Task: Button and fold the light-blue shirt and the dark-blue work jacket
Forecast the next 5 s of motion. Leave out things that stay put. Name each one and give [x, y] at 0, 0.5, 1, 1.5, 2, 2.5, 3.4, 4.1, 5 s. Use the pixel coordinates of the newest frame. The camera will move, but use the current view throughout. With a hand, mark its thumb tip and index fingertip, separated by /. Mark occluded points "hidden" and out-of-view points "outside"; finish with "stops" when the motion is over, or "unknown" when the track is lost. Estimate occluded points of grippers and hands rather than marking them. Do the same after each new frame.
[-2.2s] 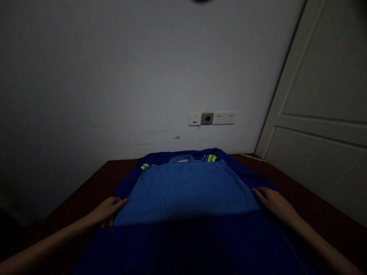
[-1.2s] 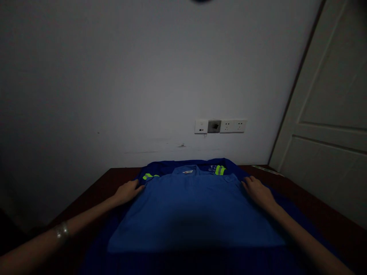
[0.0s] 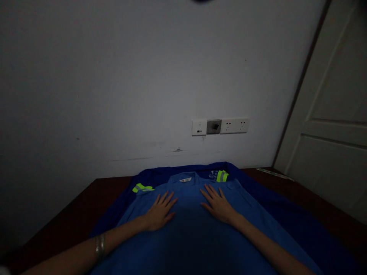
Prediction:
light-blue shirt: [190, 225] [190, 225] [190, 225] [190, 225] [191, 224] [190, 223] outside [190, 272] [187, 274]
right hand: [203, 204]/[200, 190] [216, 196]/[210, 186] [221, 201]/[215, 191] outside/[277, 256] [301, 272]/[270, 251] [314, 269]/[275, 248] outside [296, 265]/[280, 241] [279, 266]/[267, 262]

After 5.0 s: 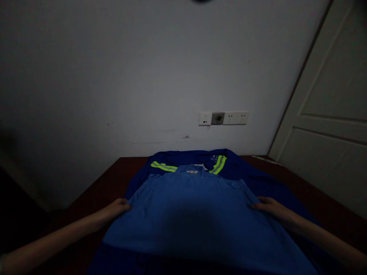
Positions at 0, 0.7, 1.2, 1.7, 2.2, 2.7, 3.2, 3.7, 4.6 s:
light-blue shirt: [192, 211] [193, 209] [192, 204] [193, 202] [193, 203] [197, 201] [249, 164] [289, 173] [340, 188]
left hand: [134, 206]/[134, 209] [157, 183]/[161, 172] [160, 184]/[164, 176] [161, 182]/[167, 176] [163, 179]/[164, 179] [161, 165]/[160, 165] [172, 126]/[173, 128] [206, 112]/[206, 114] [257, 124]/[258, 124]
right hand: [250, 202]/[245, 204] [227, 183]/[219, 172] [221, 187]/[212, 174] [220, 186]/[213, 180] [221, 185]/[217, 180] [233, 174]/[228, 170] [300, 147]/[275, 136] [333, 148]/[303, 131] outside/[358, 152]

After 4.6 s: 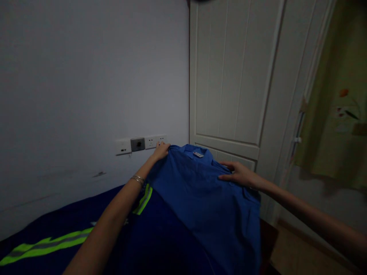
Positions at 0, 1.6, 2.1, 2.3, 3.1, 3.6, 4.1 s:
light-blue shirt: [206, 200] [212, 207] [196, 198] stops
left hand: [169, 149]/[170, 148] [191, 173]/[191, 167] [141, 186]/[143, 179] [104, 209]/[107, 198] [45, 266]/[54, 249] [46, 264]/[54, 248] [47, 261]/[54, 249]
right hand: [219, 178]/[212, 165] [236, 194]/[232, 193] [183, 201]/[181, 196] [158, 215]/[156, 206] [143, 223]/[144, 212] [143, 222]/[144, 213] [142, 224]/[141, 214]

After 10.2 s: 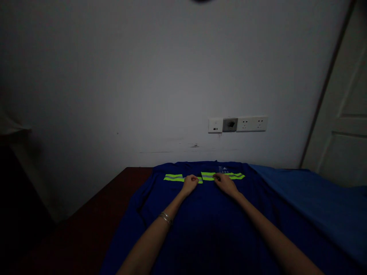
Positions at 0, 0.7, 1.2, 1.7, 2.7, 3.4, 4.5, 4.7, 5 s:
dark-blue work jacket with reflective stripes: [202, 215] [203, 210] [204, 207] [207, 208] [206, 212] [207, 215] [209, 213] stops
left hand: [197, 180]/[200, 180] [196, 178]/[199, 174] [196, 169]/[198, 169] [198, 171]/[202, 166] [201, 186]/[203, 183] [202, 186]/[204, 186] [200, 179]/[203, 177] stops
right hand: [216, 179]/[213, 176] [205, 177]/[206, 175] [210, 169]/[207, 169] [223, 173]/[219, 173] [209, 180]/[207, 182] [204, 186]/[207, 183] [211, 182]/[208, 181] stops

